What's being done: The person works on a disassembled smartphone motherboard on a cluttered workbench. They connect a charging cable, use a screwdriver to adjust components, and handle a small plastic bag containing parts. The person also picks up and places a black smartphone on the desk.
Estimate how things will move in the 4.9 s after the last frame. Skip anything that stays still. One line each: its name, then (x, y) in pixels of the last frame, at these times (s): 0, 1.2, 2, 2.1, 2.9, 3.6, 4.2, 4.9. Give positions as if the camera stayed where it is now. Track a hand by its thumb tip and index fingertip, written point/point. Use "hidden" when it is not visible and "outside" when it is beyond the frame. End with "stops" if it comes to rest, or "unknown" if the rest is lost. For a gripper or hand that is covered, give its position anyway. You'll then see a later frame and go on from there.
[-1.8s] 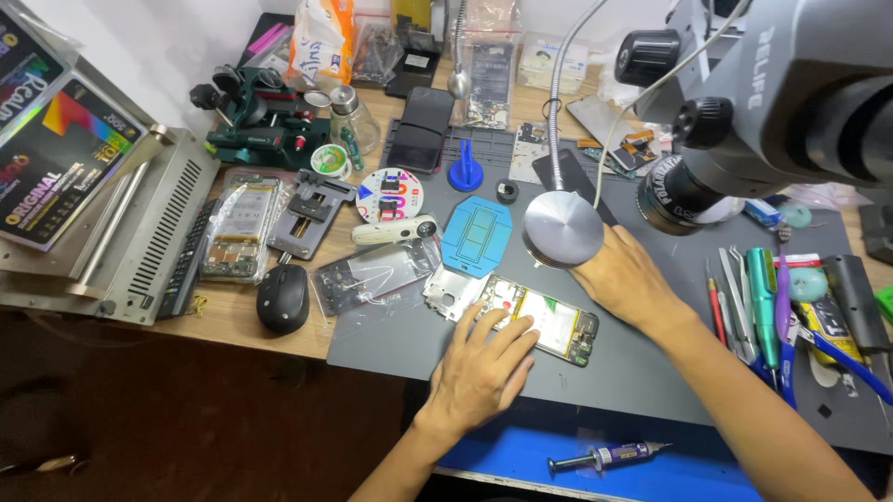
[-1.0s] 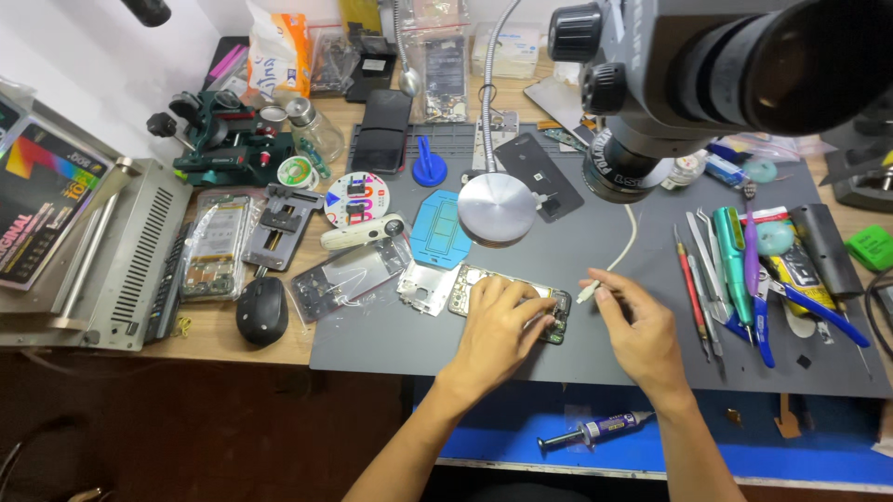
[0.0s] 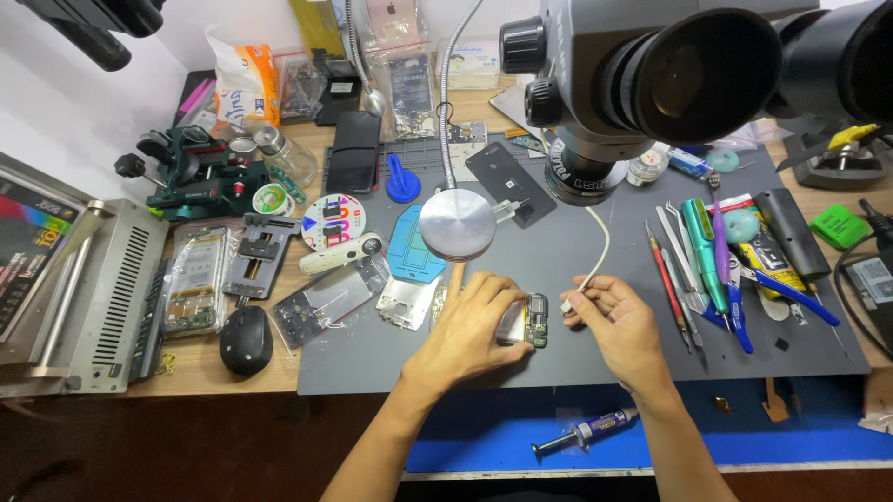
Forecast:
opened black smartphone: (493, 315) (469, 324) (471, 324) (472, 324) (471, 324) (471, 324) (481, 318) (455, 318)
white charging cable: (604, 251) (580, 246) (580, 231) (580, 230) (572, 238) (571, 233) (581, 227) (581, 226)
left hand: (530, 351)/(525, 298) (516, 328)/(513, 305) (524, 330)/(516, 306) (524, 329)/(516, 305) (521, 331)/(519, 309) (515, 329)/(525, 310) (523, 335)/(499, 279) (476, 354)/(464, 319)
right hand: (577, 297)/(577, 282) (543, 281)/(552, 269) (550, 283)/(537, 283) (548, 286)/(537, 285) (539, 293)/(531, 286) (551, 285)/(538, 280) (555, 272)/(546, 269) (558, 277)/(543, 270)

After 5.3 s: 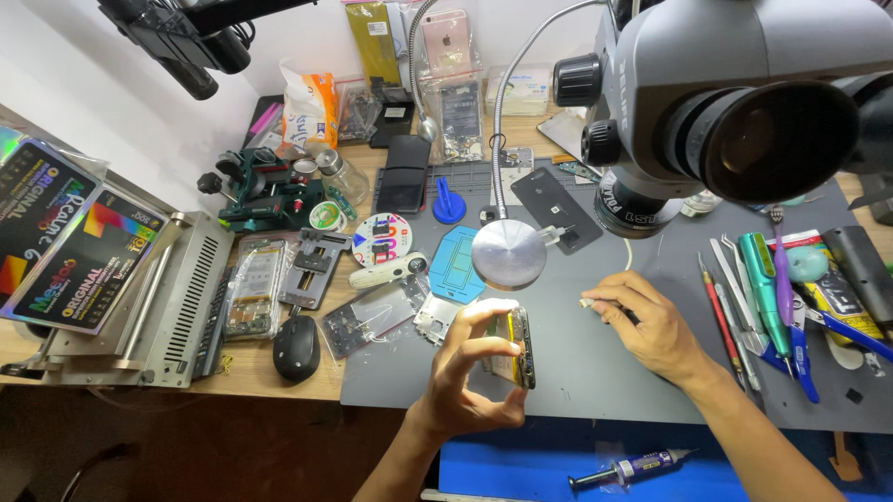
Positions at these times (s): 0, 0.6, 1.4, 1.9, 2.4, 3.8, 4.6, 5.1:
white charging cable: (629, 257) (572, 252) (562, 268) (605, 265) (620, 269) (635, 277) (634, 267) (638, 275)
left hand: (522, 387)/(514, 349) (527, 376)/(522, 340) (531, 374)/(526, 341) (530, 382)/(523, 346) (530, 379)/(525, 344) (536, 363)/(535, 334) (539, 359)/(543, 329) (544, 352)/(545, 324)
right hand: (598, 306)/(585, 298) (582, 329)/(563, 329) (571, 343)/(552, 345) (567, 354)/(556, 338) (570, 350)/(561, 333) (576, 339)/(565, 329) (571, 334)/(565, 320) (578, 328)/(565, 312)

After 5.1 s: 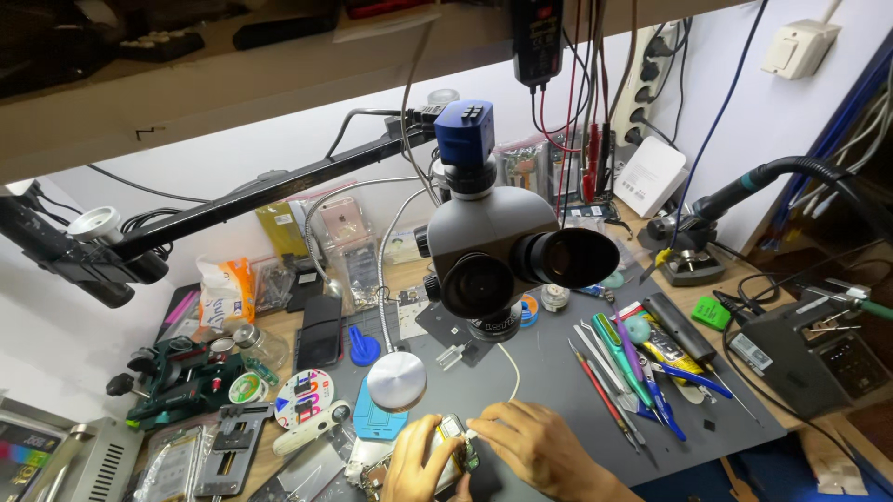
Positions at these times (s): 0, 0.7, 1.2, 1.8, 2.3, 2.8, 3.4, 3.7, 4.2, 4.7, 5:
opened black smartphone: (430, 457) (448, 450) (456, 461) (462, 456) (455, 451) (459, 463) (472, 487) (472, 490) (465, 478) (462, 483) (463, 489)
white charging cable: (516, 374) (510, 375) (513, 376) (521, 366) (511, 368) (507, 380) (500, 378) (500, 376) (495, 372) (487, 378) (488, 380)
left hand: (466, 467)/(460, 439) (480, 457)/(470, 428) (499, 468)/(465, 420) (436, 468)/(444, 440) (430, 461)/(438, 442) (424, 462)/(438, 454) (473, 447)/(477, 443) (476, 440)/(475, 444) (476, 427)/(467, 438) (472, 426)/(460, 440) (470, 429)/(467, 440)
right hand: (485, 434)/(470, 423) (493, 424)/(483, 433) (490, 437)/(488, 441) (502, 420)/(495, 421) (492, 418)/(486, 427) (493, 425)/(489, 438) (495, 416)/(490, 429) (489, 419)/(489, 422) (479, 416)/(485, 423) (486, 438)/(484, 438) (480, 470)/(485, 451)

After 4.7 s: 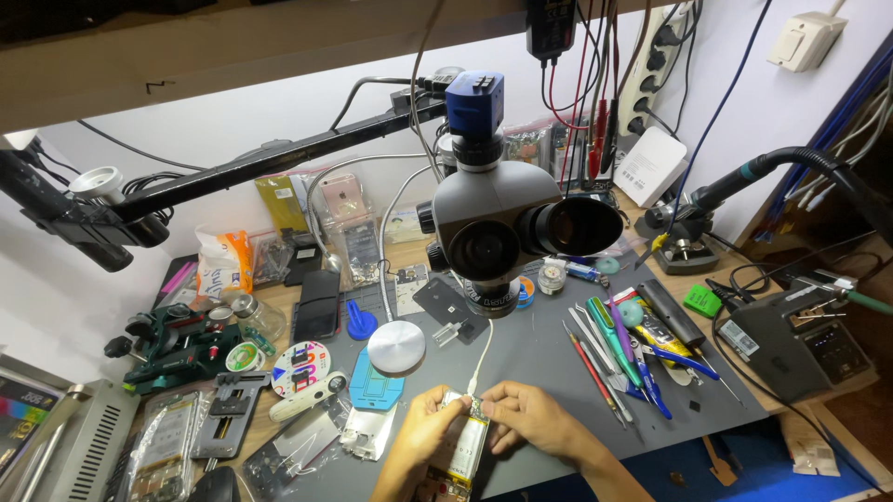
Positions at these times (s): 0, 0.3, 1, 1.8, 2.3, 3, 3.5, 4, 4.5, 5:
opened black smartphone: (456, 452) (456, 458) (465, 412) (432, 435) (429, 423) stops
white charging cable: (484, 353) (484, 356) (499, 342) (468, 338) (460, 330) (463, 331) (460, 327) (458, 328) (455, 324) (446, 325)
left hand: (467, 399)/(455, 412) (466, 401)/(462, 412) (482, 409)/(475, 388) (439, 383)/(454, 377) (421, 376)/(459, 382) (426, 379)/(441, 373) (424, 374)/(456, 371) (427, 380)/(459, 375) (415, 377)/(452, 379) (432, 381)/(454, 376)
right hand: (481, 409)/(479, 410) (474, 441)/(479, 423) (477, 423)/(481, 400) (501, 412)/(490, 376) (506, 403)/(498, 374) (442, 458)/(447, 383) (424, 478)/(426, 411) (485, 427)/(485, 451) (490, 396)/(509, 425) (491, 403)/(510, 426)

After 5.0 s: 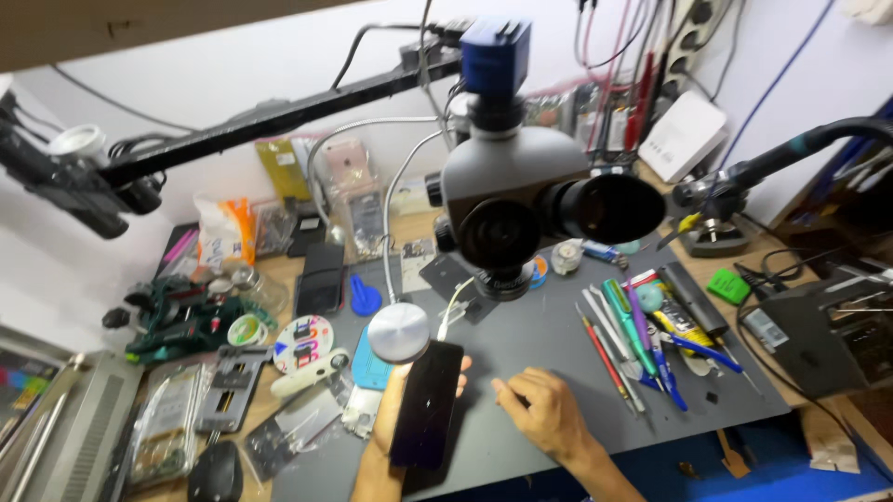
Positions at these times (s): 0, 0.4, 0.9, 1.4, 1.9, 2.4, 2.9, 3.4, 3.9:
left hand: (434, 361)/(457, 356) (416, 356)/(458, 354) stops

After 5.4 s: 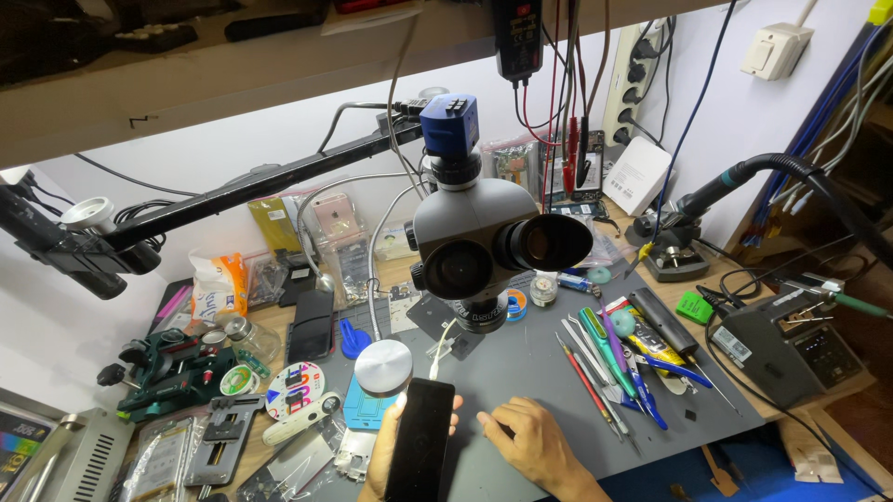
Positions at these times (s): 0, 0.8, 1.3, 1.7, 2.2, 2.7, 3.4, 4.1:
opened black smartphone: (419, 441) (419, 441) (420, 442) (420, 442) (429, 452) (459, 425) (450, 422) (441, 438)
white charging cable: (441, 342) (442, 341) (442, 341) (443, 340) (467, 361) (502, 355) (488, 358) (488, 358)
left hand: (403, 400)/(449, 395) (404, 401)/(449, 395) (404, 401)/(449, 395) (404, 398)/(450, 395) (446, 413)/(453, 401) (487, 427)/(474, 397) (485, 423)/(471, 398) (481, 421)/(462, 400)
right hand: (483, 418)/(514, 438) (483, 417)/(512, 439) (483, 417)/(512, 439) (483, 416)/(512, 438) (488, 415)/(508, 440) (518, 358)/(515, 366) (498, 345)/(506, 338) (500, 337)/(499, 329)

